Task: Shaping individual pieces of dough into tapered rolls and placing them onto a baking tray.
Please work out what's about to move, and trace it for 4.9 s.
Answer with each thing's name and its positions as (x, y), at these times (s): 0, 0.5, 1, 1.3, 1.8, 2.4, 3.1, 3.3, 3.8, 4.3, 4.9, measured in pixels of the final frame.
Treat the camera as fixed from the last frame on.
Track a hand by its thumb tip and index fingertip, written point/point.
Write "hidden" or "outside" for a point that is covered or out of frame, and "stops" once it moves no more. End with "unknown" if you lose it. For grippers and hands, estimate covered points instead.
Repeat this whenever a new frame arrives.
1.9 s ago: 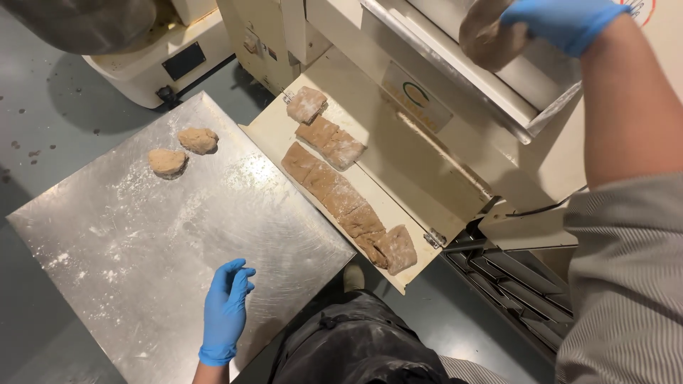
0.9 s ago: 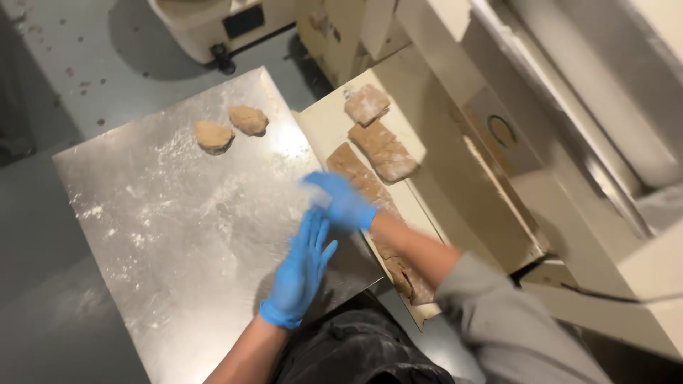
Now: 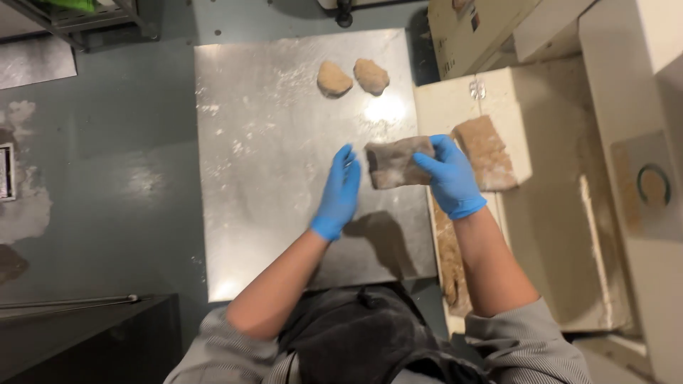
brown dough piece: hidden hidden (526, 281) (526, 281) (526, 281) (526, 281) (447, 232) (441, 228) (364, 224) (362, 222) (372, 224)
brown dough piece: (400, 162) (369, 212) (405, 237) (432, 268) (458, 273) outside hidden hidden hidden hidden hidden
left hand: (357, 164)/(352, 153) (340, 180)/(342, 190) (388, 223)/(380, 220) (411, 235)/(417, 228) (449, 239)/(438, 238) (370, 228)/(372, 205) (332, 247)/(334, 235) (328, 250)/(330, 239) (363, 223)/(364, 202) (365, 207)/(353, 183) (368, 222)/(363, 195)
right hand: (415, 156)/(421, 147) (404, 190)/(404, 201) (416, 222)/(413, 212) (407, 239)/(429, 218) (465, 252)/(465, 261) outside (427, 241)/(445, 240) (426, 239)/(443, 233) (366, 221)/(371, 207) (372, 198)/(397, 178) (375, 216)/(388, 189)

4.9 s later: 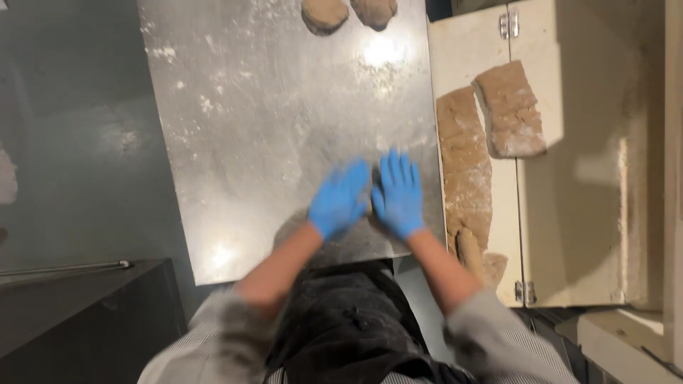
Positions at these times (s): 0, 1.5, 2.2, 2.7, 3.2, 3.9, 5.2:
brown dough piece: (369, 203) (374, 184) outside outside outside outside outside
left hand: (363, 190)/(358, 160) (363, 197)/(363, 150) outside outside outside outside outside
right hand: (371, 184)/(386, 153) (420, 161)/(445, 134) outside outside outside outside outside

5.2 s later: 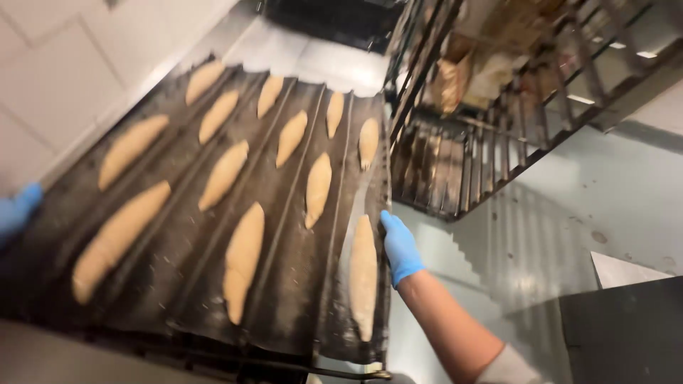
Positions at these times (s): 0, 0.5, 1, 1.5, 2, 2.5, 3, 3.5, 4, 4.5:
brown dough piece: (205, 80) (274, 66) (300, 60) (304, 38) (351, 11) hidden hidden hidden hidden hidden
dark grooved baking tray: (229, 203) (328, 193) (371, 190) (375, 152) (435, 98) (391, 30) hidden hidden hidden hidden
left hand: (35, 181)/(24, 191) (145, 213)/(147, 238) (171, 215)/(179, 250) (189, 169)/(200, 193) (283, 75)/(273, 97) (221, 295)/(239, 300) outside outside outside outside
right hand: (387, 215)/(375, 224) (490, 228)/(480, 236) (554, 229)/(542, 231) (538, 183)/(526, 183) (435, 190)/(412, 193) (440, 97)/(425, 102) outside outside outside outside

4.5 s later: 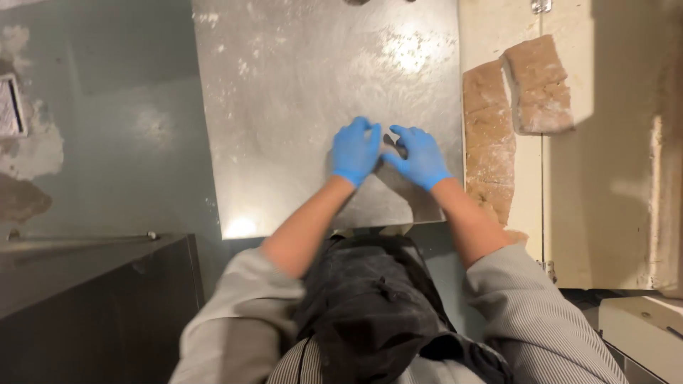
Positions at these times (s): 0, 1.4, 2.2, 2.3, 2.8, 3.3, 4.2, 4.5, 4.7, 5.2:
brown dough piece: (386, 147) hidden (401, 156) (400, 155) (397, 153) (396, 155) (460, 207) outside outside outside
left hand: (380, 131)/(371, 131) (393, 151)/(376, 123) (389, 178)/(389, 152) (397, 131)/(396, 107) (389, 144)/(364, 109) (383, 188)/(388, 139) (438, 188)/(435, 183) outside outside outside
right hand: (386, 151)/(394, 130) (395, 152)/(403, 125) (393, 183)/(414, 156) (403, 135)/(416, 108) (413, 148)/(442, 121) (398, 165)/(412, 127) (530, 286)/(543, 273) outside outside outside

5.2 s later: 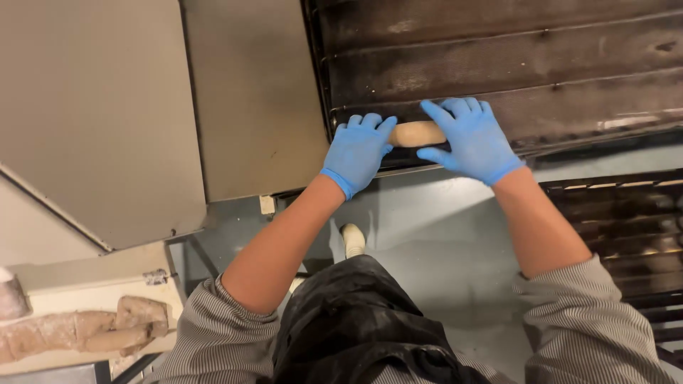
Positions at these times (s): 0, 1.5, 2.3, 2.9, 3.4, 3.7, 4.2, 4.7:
brown dough piece: (115, 339) outside outside outside outside outside outside outside
left hand: (386, 146)/(391, 119) outside outside outside outside outside outside outside
right hand: (423, 156)/(426, 104) outside outside outside outside/(5, 371) outside outside outside/(18, 368)

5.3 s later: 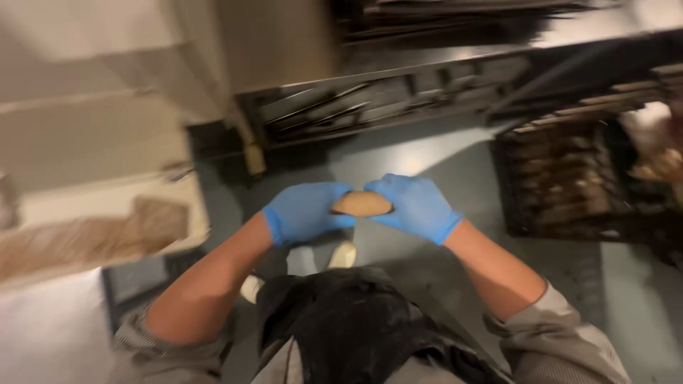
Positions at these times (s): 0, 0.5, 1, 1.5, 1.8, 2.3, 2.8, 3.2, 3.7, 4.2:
brown dough piece: (362, 204) (477, 95) outside outside hidden hidden hidden hidden hidden hidden
floured square of brown dough: outside outside outside outside outside outside (2, 210) (77, 199) outside outside
flat square of brown dough: outside outside outside outside outside outside outside (37, 205) outside outside
left hand: (354, 225)/(349, 203) (441, 115)/(429, 87) (424, 16)/outside (409, 30)/(411, 15) (314, 205)/(314, 163) outside/(150, 373) (38, 376)/(57, 350) (94, 227)/(70, 204) outside outside
right hand: (370, 216)/(372, 189) (456, 133)/(446, 119) (546, 4)/outside (465, 60)/(438, 1) (329, 199)/(300, 199) (115, 185)/(121, 176) (12, 198)/(34, 183) (94, 186)/(115, 173) outside/(6, 150) outside

